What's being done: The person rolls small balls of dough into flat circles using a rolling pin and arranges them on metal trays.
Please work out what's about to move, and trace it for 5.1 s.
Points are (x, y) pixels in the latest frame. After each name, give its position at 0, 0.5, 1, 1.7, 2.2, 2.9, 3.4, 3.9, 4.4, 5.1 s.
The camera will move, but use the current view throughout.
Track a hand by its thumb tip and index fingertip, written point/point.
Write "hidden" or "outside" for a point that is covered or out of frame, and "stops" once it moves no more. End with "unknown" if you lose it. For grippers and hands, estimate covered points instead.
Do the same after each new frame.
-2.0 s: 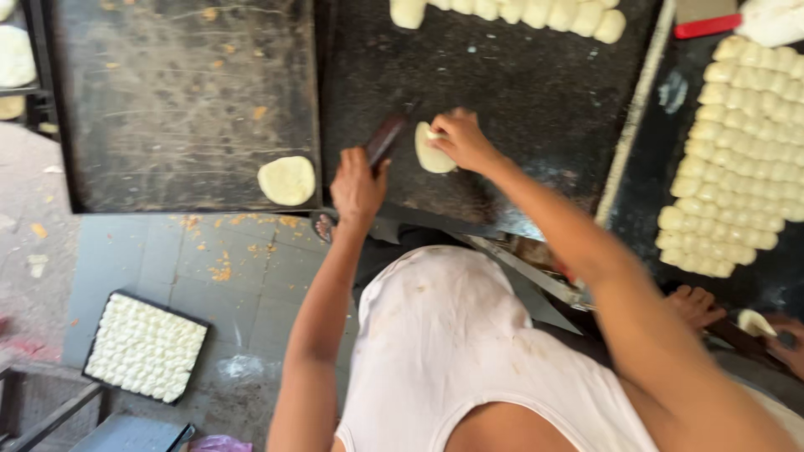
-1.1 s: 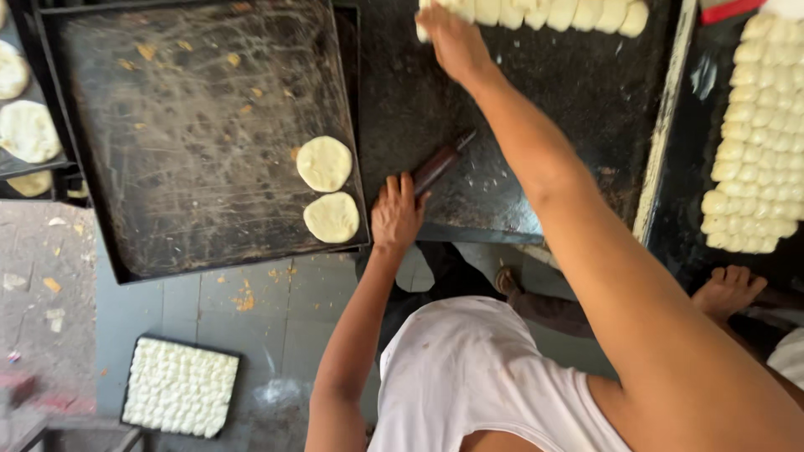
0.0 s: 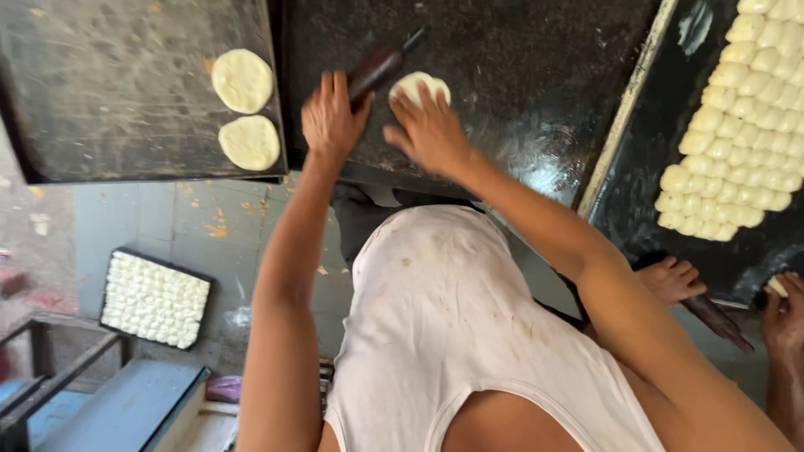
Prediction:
dark wooden rolling pin: (367, 77) (398, 111) (353, 96) (351, 105) (358, 107) (355, 99) (399, 116) (400, 109) (350, 93) (341, 87)
piece of pale dough: (418, 95) (409, 122) (419, 108) (224, 21) stops
piece of pale dough: hidden hidden outside outside outside (418, 99) (410, 115) (410, 105) (412, 117) outside
left hand: (372, 102)/(345, 82) (401, 119)/(377, 65) (352, 122)/(325, 105) (352, 128)/(326, 101) (358, 130)/(331, 108) (358, 124)/(328, 104) (394, 136)/(370, 106) (398, 124)/(373, 92) (351, 110)/(323, 84) (341, 109)/(318, 77)
right hand: (394, 139)/(403, 101) (437, 62)/(434, 56) (388, 95)/(389, 90) (301, 20)/(319, 39) outside (427, 115)/(411, 80) (426, 78)/(424, 70) (438, 70)/(436, 62) (369, 102)/(370, 98) outside

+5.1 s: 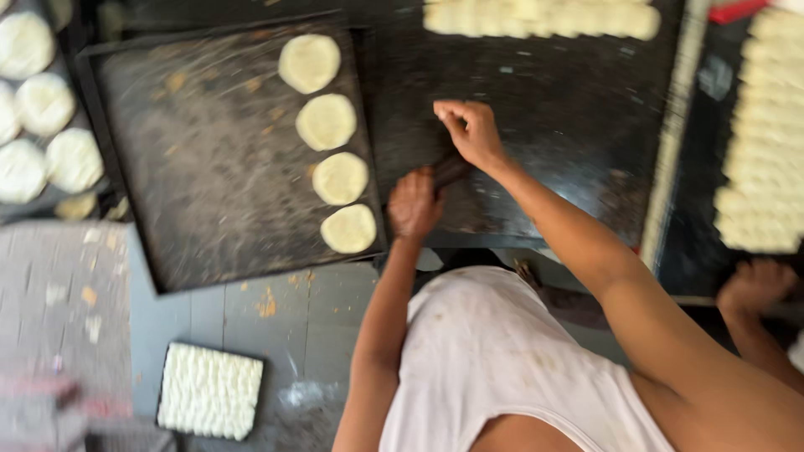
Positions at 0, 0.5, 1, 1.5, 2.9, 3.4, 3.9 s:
dark wooden rolling pin: (445, 172) (462, 174) (459, 171) (471, 172) (453, 191) (442, 197) (450, 188)
piece of pale dough: hidden hidden (497, 147) (498, 192) (311, 250) stops
left hand: (443, 190)/(426, 166) (458, 189)/(438, 173) (459, 185)/(433, 172) (478, 189)/(451, 180) (458, 209)/(434, 198) (448, 214)/(429, 204) (455, 207)/(429, 206)

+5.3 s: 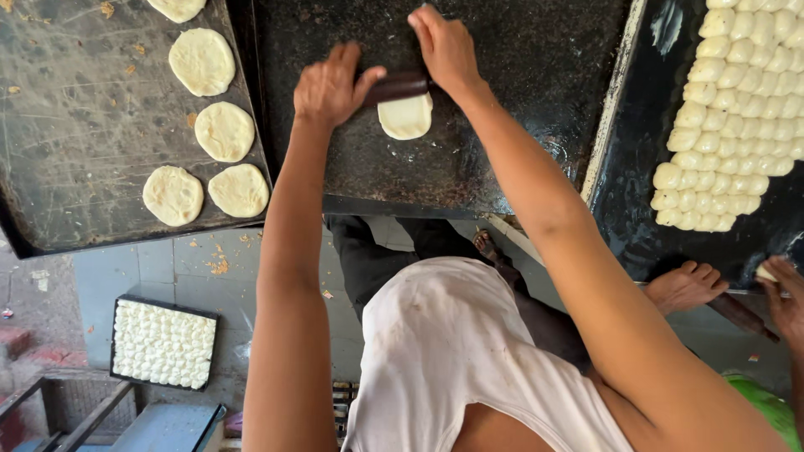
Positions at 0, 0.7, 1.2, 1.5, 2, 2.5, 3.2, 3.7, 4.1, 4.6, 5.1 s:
dark wooden rolling pin: (392, 88) (343, 133) (367, 111) (348, 123) (341, 91) (348, 102) (386, 101) (329, 103) (334, 115) (342, 130) (362, 122)
piece of pale dough: (404, 110) (389, 138) (167, 113) stops
piece of pale dough: hidden hidden hidden hidden (423, 79) (404, 117) (396, 129) (397, 108) (264, 84) (165, 48) (165, 48)
left hand: (392, 88)/(357, 67) (339, 140)/(317, 113) (357, 143)/(354, 127) (344, 156)/(324, 128) (343, 119)/(312, 101) (347, 126)/(318, 106) (385, 110)/(347, 91) (334, 131)/(304, 108) (333, 135)/(310, 109) (349, 152)/(326, 120) (357, 156)/(333, 125)
right hand: (417, 30)/(419, 27) (348, 126)/(348, 123) (145, 100)/(129, 89) outside (426, 99)/(427, 61) (401, 138)/(395, 85) (410, 54)/(411, 48) (382, 101)/(385, 88) (220, 65)/(222, 66) (206, 8)/(222, 10) unknown

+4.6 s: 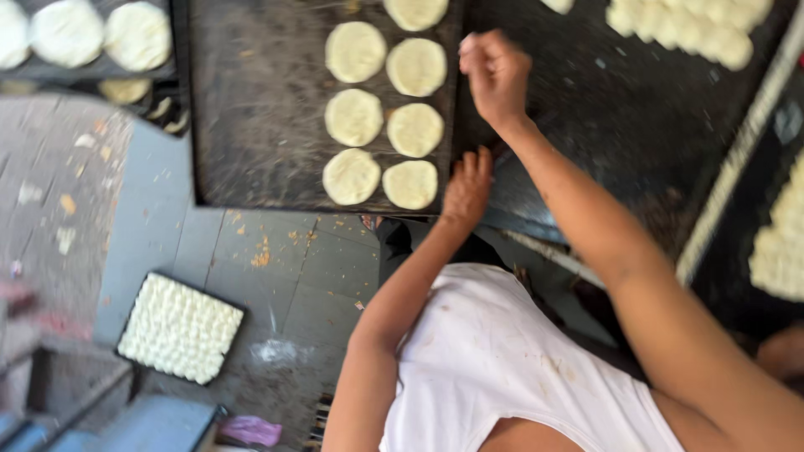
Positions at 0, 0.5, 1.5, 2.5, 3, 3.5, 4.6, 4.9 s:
dark wooden rolling pin: (490, 157) (514, 153) (531, 143) (516, 149) (520, 149) (524, 149) (566, 174) (564, 156)
piece of pale dough: hidden hidden (524, 168) (480, 123) (376, 12) stops
piece of pale dough: hidden hidden hidden hidden hidden (608, 91) (545, 167) (539, 169)
left hand: (488, 177)/(480, 145) (500, 182)/(490, 151) (529, 161)/(510, 141) (510, 170)/(498, 146) (503, 176)/(491, 150) (516, 169)/(499, 147) (555, 187)/(535, 163) (560, 169)/(538, 138)

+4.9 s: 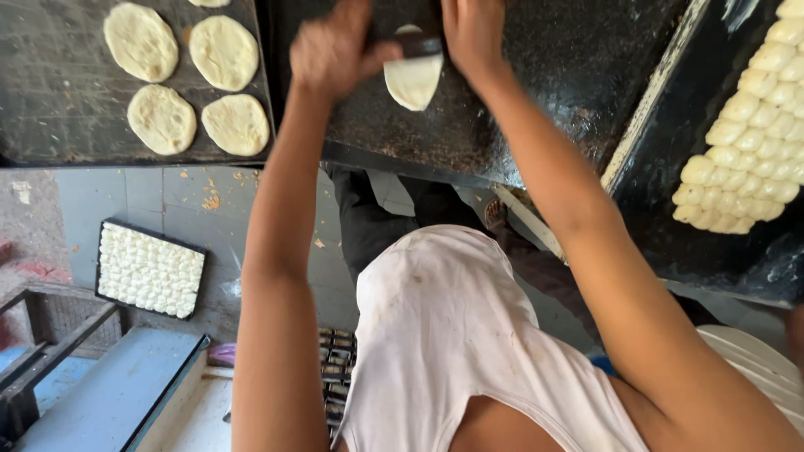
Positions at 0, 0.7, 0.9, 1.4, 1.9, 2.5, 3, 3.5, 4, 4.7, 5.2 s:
dark wooden rolling pin: (404, 46) (364, 59) (353, 62) (369, 69) (370, 65) (372, 64) (374, 70) (409, 78) (342, 74) (384, 63) (332, 86)
piece of pale dough: (412, 70) (318, 87) (79, 78) (111, 125) stops
piece of pale dough: hidden hidden hidden hidden outside (461, 27) (437, 78) (420, 97) (414, 85) (68, 60) (68, 60)
left hand: (398, 64)/(367, 21) (345, 91)/(315, 64) (347, 89)/(338, 68) (358, 99)/(338, 65) (365, 98)/(337, 64) (372, 92)/(340, 67) (378, 95)/(342, 72) (408, 85)/(369, 57) (358, 106)/(328, 93) (372, 112)/(363, 84) (336, 122)/(318, 103)
right hand: (451, 11)/(449, 1) (276, 84)/(276, 83) (96, 110)/(91, 114) (158, 113)/(128, 105) outside (475, 38)/(469, 5) (403, 130)/(416, 74) (448, 12)/(446, 4) (408, 68)/(420, 50) (35, 30)/(33, 28) (328, 16)/(336, 15)

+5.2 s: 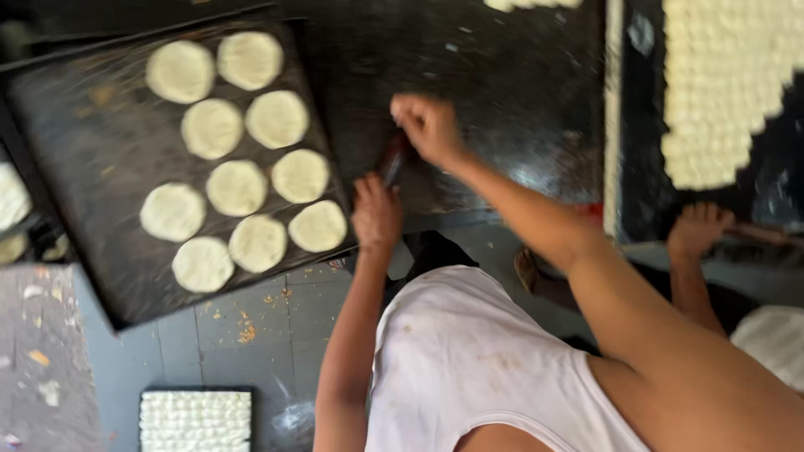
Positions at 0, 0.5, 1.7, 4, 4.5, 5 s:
dark wooden rolling pin: (391, 163) (420, 149) (466, 158) (434, 155) (435, 147) (451, 156)
piece of pale dough: hidden (533, 71) (488, 153) (264, 122) stops
piece of pale dough: hidden hidden hidden (532, 80) (468, 133) (481, 173)
left hand: (398, 191)/(380, 179) (426, 168)/(398, 161) (459, 168)/(431, 145) (433, 176)/(411, 159) (434, 173)/(409, 156) (451, 171)/(424, 160)
right hand: (400, 106)/(403, 105) (514, 117)/(508, 103) (492, 115)/(489, 112) (552, 94)/(548, 78) (482, 135)/(470, 115) (485, 163)/(477, 139)

